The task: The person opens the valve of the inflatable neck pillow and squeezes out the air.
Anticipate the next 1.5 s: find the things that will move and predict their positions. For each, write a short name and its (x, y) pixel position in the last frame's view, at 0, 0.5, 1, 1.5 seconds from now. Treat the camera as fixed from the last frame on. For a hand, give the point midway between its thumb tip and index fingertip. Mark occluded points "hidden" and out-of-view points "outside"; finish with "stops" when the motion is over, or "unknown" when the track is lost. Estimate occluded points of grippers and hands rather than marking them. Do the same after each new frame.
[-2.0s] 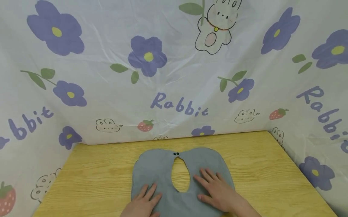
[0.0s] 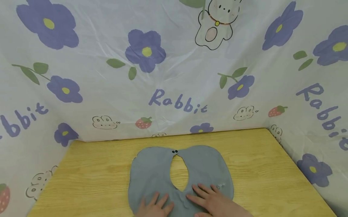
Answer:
left hand: (170, 212) (169, 179) (162, 168) (148, 164)
right hand: (185, 203) (185, 177) (196, 158) (212, 158)

